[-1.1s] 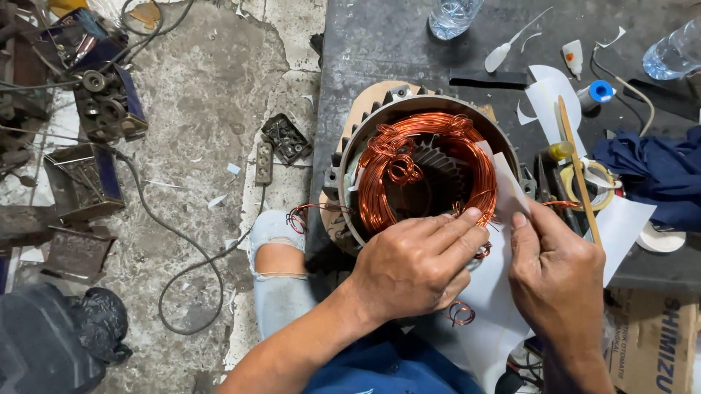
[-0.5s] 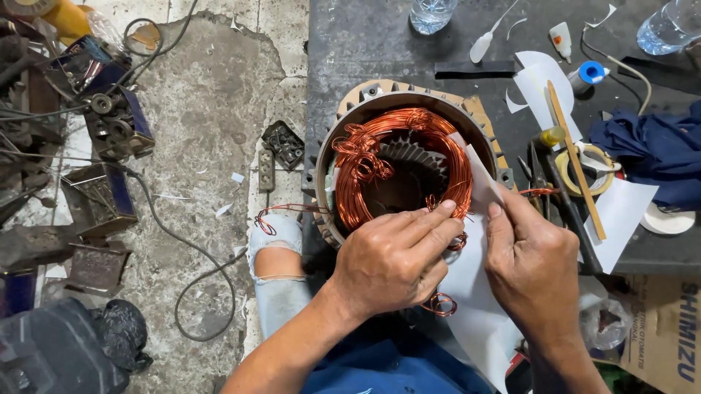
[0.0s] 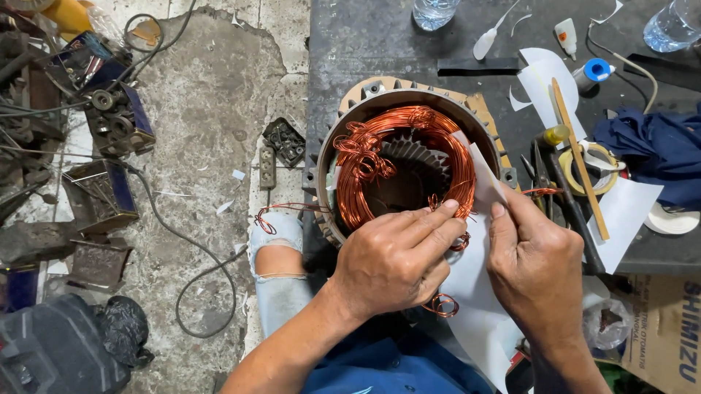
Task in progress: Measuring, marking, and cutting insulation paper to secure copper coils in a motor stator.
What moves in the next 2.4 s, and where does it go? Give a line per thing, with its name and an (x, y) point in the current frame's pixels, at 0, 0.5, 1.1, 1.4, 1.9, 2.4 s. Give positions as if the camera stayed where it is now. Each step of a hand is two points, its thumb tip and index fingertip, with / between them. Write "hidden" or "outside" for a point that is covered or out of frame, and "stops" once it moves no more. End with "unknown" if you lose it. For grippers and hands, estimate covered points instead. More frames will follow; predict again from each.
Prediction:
motor stator with copper coils: (409, 173) (406, 171) (403, 170) (406, 170) (417, 180) (412, 187)
white insulation paper sheet: (479, 266) (479, 263) (477, 261) (477, 263) (477, 270) (476, 280)
left hand: (438, 251)/(461, 224) (438, 250)/(461, 222) (439, 253)/(457, 219) (440, 251)/(460, 220) (430, 151)/(458, 94) (400, 101)/(398, 129)
right hand: (502, 209)/(493, 182) (502, 208)/(490, 183) (501, 206)/(494, 183) (500, 207)/(490, 182) (502, 211)/(491, 182) (503, 212)/(494, 226)

